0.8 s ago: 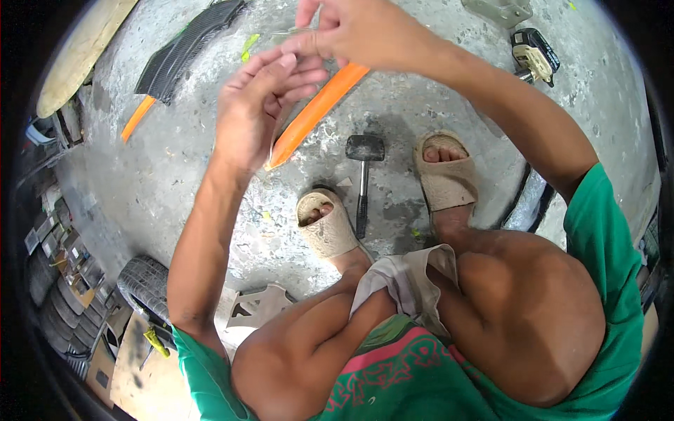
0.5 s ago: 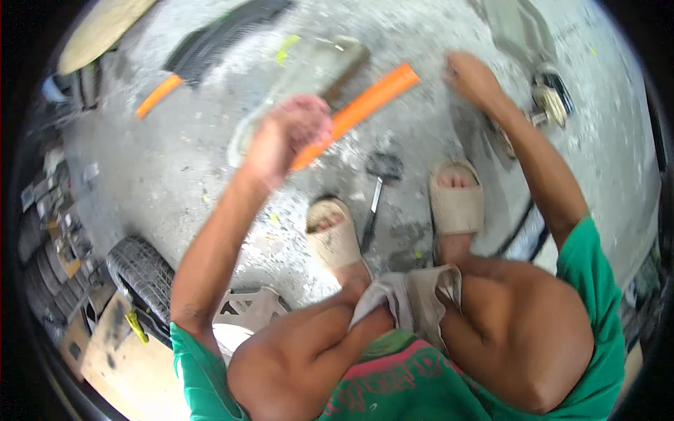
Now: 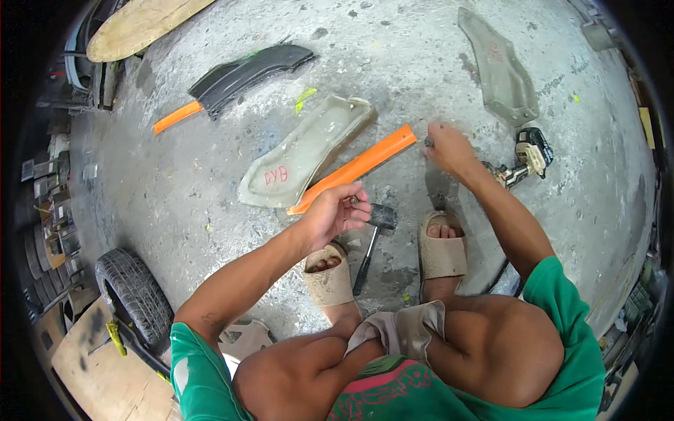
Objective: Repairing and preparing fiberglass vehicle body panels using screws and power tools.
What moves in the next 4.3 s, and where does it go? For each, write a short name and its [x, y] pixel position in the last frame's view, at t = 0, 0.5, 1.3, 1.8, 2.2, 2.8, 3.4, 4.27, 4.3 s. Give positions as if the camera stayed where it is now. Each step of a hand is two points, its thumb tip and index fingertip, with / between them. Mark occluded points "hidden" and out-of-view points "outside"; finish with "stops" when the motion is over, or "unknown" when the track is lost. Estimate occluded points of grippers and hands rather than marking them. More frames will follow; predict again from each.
grey fiberglass mold marked DYB: [303, 151] [303, 151] [293, 153] [311, 142] [163, 349] [82, 298] [40, 252] hidden hidden
grey fiberglass mold with faint red marking: [499, 67] [499, 67] [494, 64] [496, 66] [497, 142] [97, 34] hidden hidden hidden
left hand: [356, 180]/[365, 196] [343, 187]/[358, 202] [340, 193]/[311, 187] [320, 197]/[304, 200] [206, 368]/[215, 367] [198, 385]/[214, 395] [63, 276]/[79, 291] [70, 86]/[73, 99] [70, 109]/[73, 123]
right hand: [433, 140]/[434, 137] [400, 175]/[401, 168] [519, 102]/[527, 85] [514, 113]/[522, 106] [545, 183]/[549, 167] [91, 36]/[102, 26] [71, 90]/[77, 87] unknown

